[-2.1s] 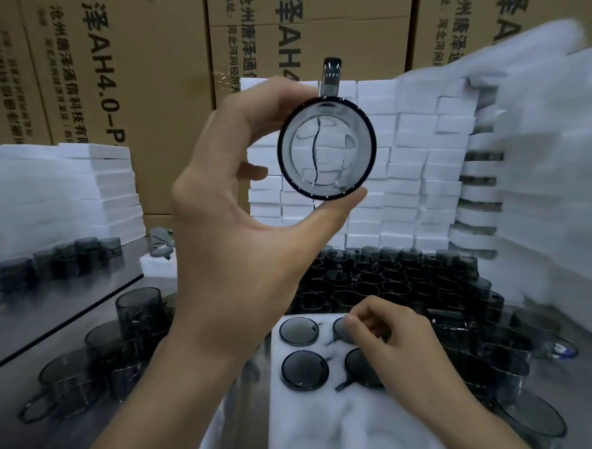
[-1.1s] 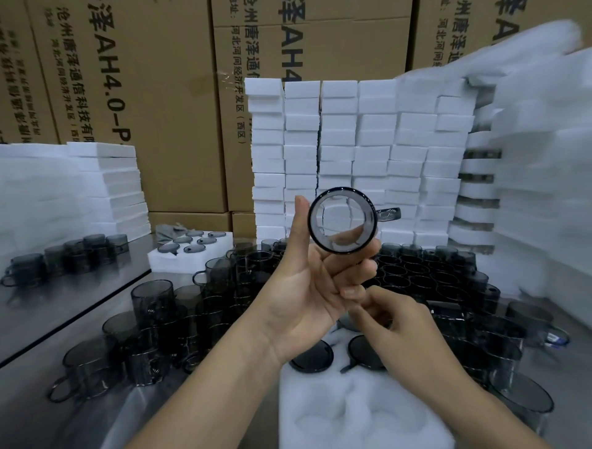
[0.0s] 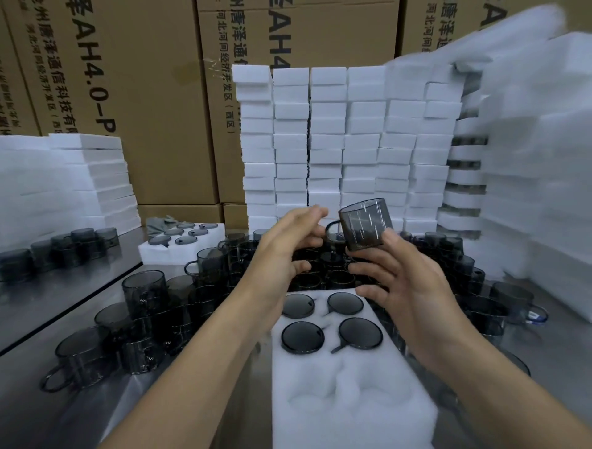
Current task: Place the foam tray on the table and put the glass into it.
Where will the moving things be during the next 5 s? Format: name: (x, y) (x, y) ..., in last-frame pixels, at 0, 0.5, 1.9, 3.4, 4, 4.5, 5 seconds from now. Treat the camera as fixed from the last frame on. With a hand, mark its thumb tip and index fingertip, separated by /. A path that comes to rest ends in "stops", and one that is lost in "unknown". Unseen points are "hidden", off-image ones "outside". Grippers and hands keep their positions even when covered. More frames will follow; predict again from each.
smoky glass cup with handle: (365, 225) (334, 249) (313, 368) (313, 385) stops
smoky glass cup with handle: hidden hidden hidden (250, 242) (370, 214) (362, 212) (356, 239)
left hand: (317, 206)/(333, 214) (336, 232)/(341, 227) (372, 415)/(309, 358) (276, 261)/(261, 213) (373, 258)/(344, 195) (358, 223)/(362, 214) (330, 205)/(363, 245)
right hand: (381, 230)/(357, 238) (361, 248)/(343, 253) (334, 303)/(334, 313) (337, 296)/(332, 277) (371, 250)/(394, 205) (357, 259)/(392, 207) (345, 270)/(378, 214)

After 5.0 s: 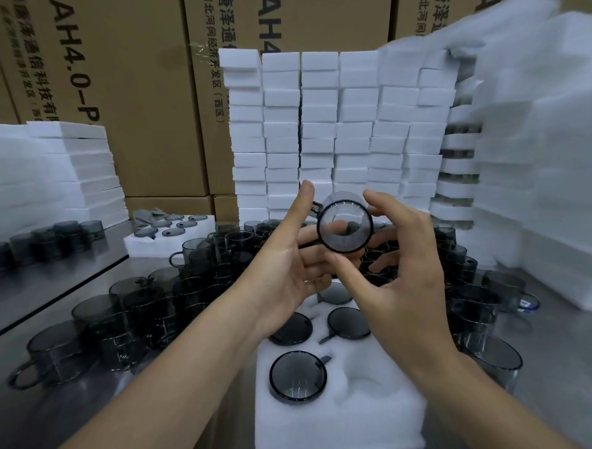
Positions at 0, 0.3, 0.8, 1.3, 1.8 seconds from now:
smoky glass cup with handle: (344, 224) (359, 209) (339, 224) (353, 245) (361, 331)
left hand: (316, 187)/(352, 231) (316, 201)/(344, 212) (335, 218)/(329, 215) (349, 237)/(340, 215) (296, 203)/(312, 213)
right hand: (333, 257)/(367, 197) (344, 243)/(383, 206) (352, 239)/(370, 212) (355, 260)/(358, 219) (379, 354)/(337, 301)

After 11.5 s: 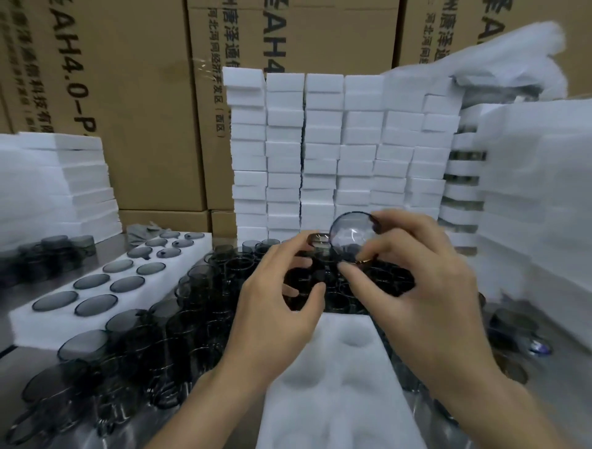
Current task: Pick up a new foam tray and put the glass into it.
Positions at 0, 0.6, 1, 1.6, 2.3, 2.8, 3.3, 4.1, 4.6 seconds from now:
smoky glass cup with handle: (354, 237) (316, 244) (313, 229) (298, 250) (329, 245) (310, 255) (316, 250) (321, 253) (324, 270)
left hand: (319, 283)/(313, 232) (312, 271)/(300, 223) (308, 244)/(310, 230) (280, 226)/(306, 258) (309, 254)/(310, 225) (319, 275)/(305, 230) (315, 275)/(301, 235) (325, 283)/(303, 226) (331, 291)/(313, 246)
right hand: (346, 262)/(363, 259) (318, 276)/(347, 224) (322, 293)/(339, 223) (308, 301)/(324, 235) (332, 263)/(345, 246) (336, 265)/(311, 261) (334, 259)/(309, 255) (337, 266)/(312, 263) (347, 285)/(326, 245)

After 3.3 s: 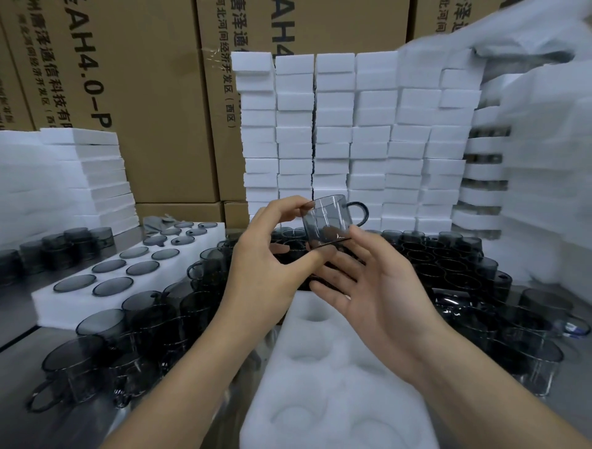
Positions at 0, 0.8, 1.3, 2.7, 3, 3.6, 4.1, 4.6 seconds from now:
smoky glass cup with handle: (327, 220) (336, 224) (336, 243) (367, 298) (369, 314) (364, 317) (359, 319) (366, 320)
smoky glass cup with handle: hidden hidden hidden hidden hidden hidden (203, 277) (216, 260)
left hand: (328, 247)/(311, 205) (338, 253)/(314, 196) (345, 263)/(324, 214) (311, 302)/(332, 283) (311, 303)/(330, 294) (312, 304)/(329, 295) (312, 296)/(326, 273) (235, 269)/(210, 269)
right hand: (347, 229)/(321, 226) (351, 237)/(325, 235) (362, 257)/(339, 216) (360, 287)/(349, 265) (352, 311)/(340, 280) (351, 308)/(350, 288) (353, 313)/(351, 290) (344, 301)/(347, 287)

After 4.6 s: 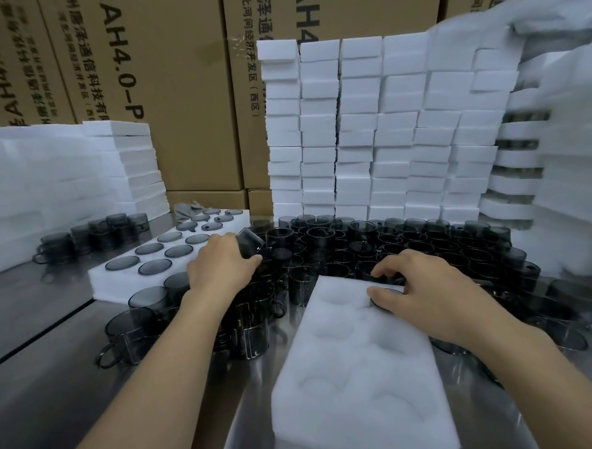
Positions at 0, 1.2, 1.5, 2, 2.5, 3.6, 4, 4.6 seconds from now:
smoky glass cup with handle: (246, 244) (352, 191) (353, 207) (362, 202) (358, 209) (362, 267) (371, 267) (398, 316)
left hand: (262, 254)/(239, 253) (352, 199)/(315, 163) (335, 197)/(373, 221) (324, 193)/(351, 204) (333, 192)/(356, 205) (372, 262)/(353, 244) (371, 270)/(365, 241) (336, 273)/(353, 251)
right hand: (367, 286)/(369, 272) (359, 241)/(381, 175) (352, 248)/(384, 171) (367, 220)/(380, 194) (375, 212)/(343, 220) (356, 243)/(353, 239) (364, 237)/(356, 244) (397, 309)/(368, 289)

